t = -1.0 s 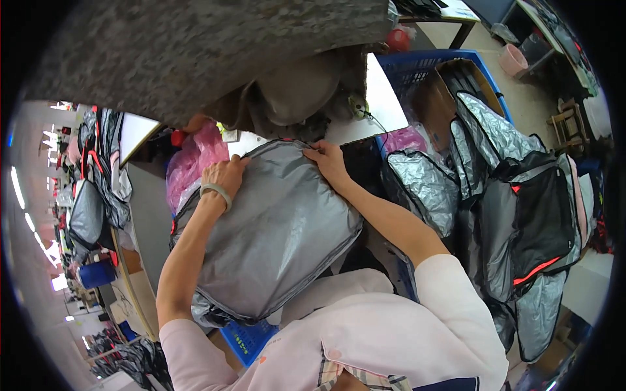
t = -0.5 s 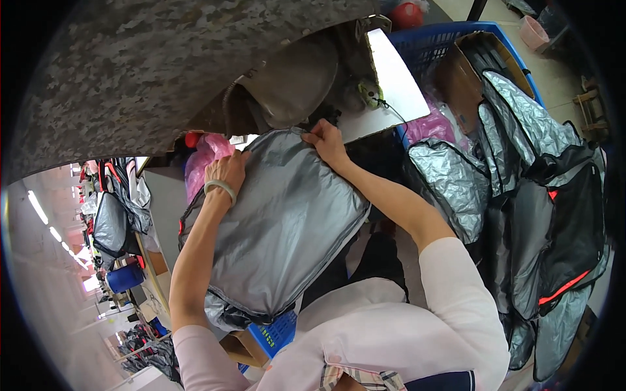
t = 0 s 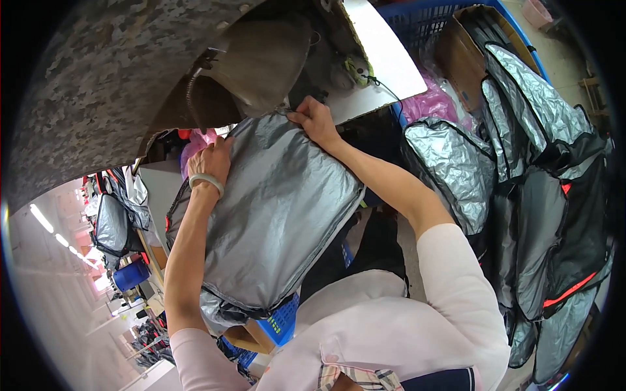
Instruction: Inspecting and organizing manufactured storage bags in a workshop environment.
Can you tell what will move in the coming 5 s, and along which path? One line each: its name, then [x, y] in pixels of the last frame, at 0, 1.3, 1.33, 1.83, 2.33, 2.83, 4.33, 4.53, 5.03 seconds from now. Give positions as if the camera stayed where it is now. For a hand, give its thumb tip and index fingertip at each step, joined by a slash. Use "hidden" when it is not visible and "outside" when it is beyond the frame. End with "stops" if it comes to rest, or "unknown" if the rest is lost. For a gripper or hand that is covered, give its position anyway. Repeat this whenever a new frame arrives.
gray storage bag with silver lining and red trim: [269, 213] [263, 237] [259, 241] [297, 235] [292, 223] [301, 194] [304, 213] [300, 204] [306, 188]
left hand: [231, 142]/[219, 146] [179, 255]/[172, 258] [180, 258]/[176, 263] [243, 213]/[233, 209] [249, 195]/[224, 178] [261, 139]/[252, 136] [276, 163]/[268, 149] [277, 145]/[272, 137] [276, 127]/[267, 127]
right hand: [294, 115]/[303, 114] [319, 154]/[326, 158] [319, 157]/[326, 161] [373, 194]/[380, 186] [287, 150]/[296, 144] [296, 120]/[312, 124] [291, 150]/[299, 143] [292, 136]/[300, 134] [288, 122]/[303, 115]

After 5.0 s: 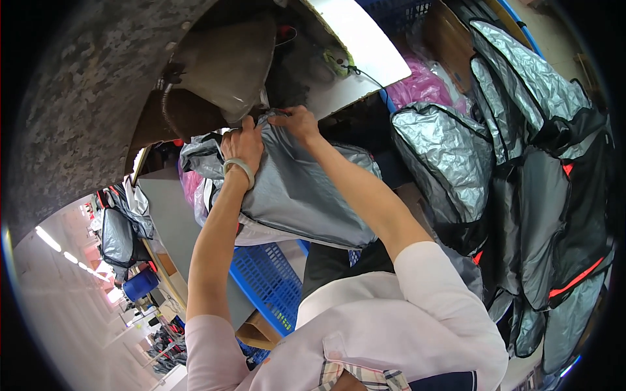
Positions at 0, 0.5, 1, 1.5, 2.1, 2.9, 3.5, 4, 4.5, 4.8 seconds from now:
gray storage bag with silver lining and red trim: [295, 186] [296, 185] [299, 184] [281, 256] [277, 372] hidden [580, 238] [563, 143] [593, 178] [593, 178]
blue plastic crate with gray bottom sheet: [278, 274] [278, 274] [278, 274] [278, 274] [278, 274] [278, 274] [278, 274] [278, 274] [269, 297] [255, 286]
left hand: [260, 128]/[251, 129] [266, 121]/[254, 122] [271, 117]/[258, 119] [260, 246]/[249, 248] [276, 322]/[277, 314] unknown
right hand: [272, 121]/[287, 112] [283, 113]/[288, 112] [287, 112]/[291, 109] [267, 215]/[271, 202] outside outside [504, 321]/[510, 315] [527, 264]/[527, 256] [464, 298]/[472, 290] [426, 254]/[429, 251]

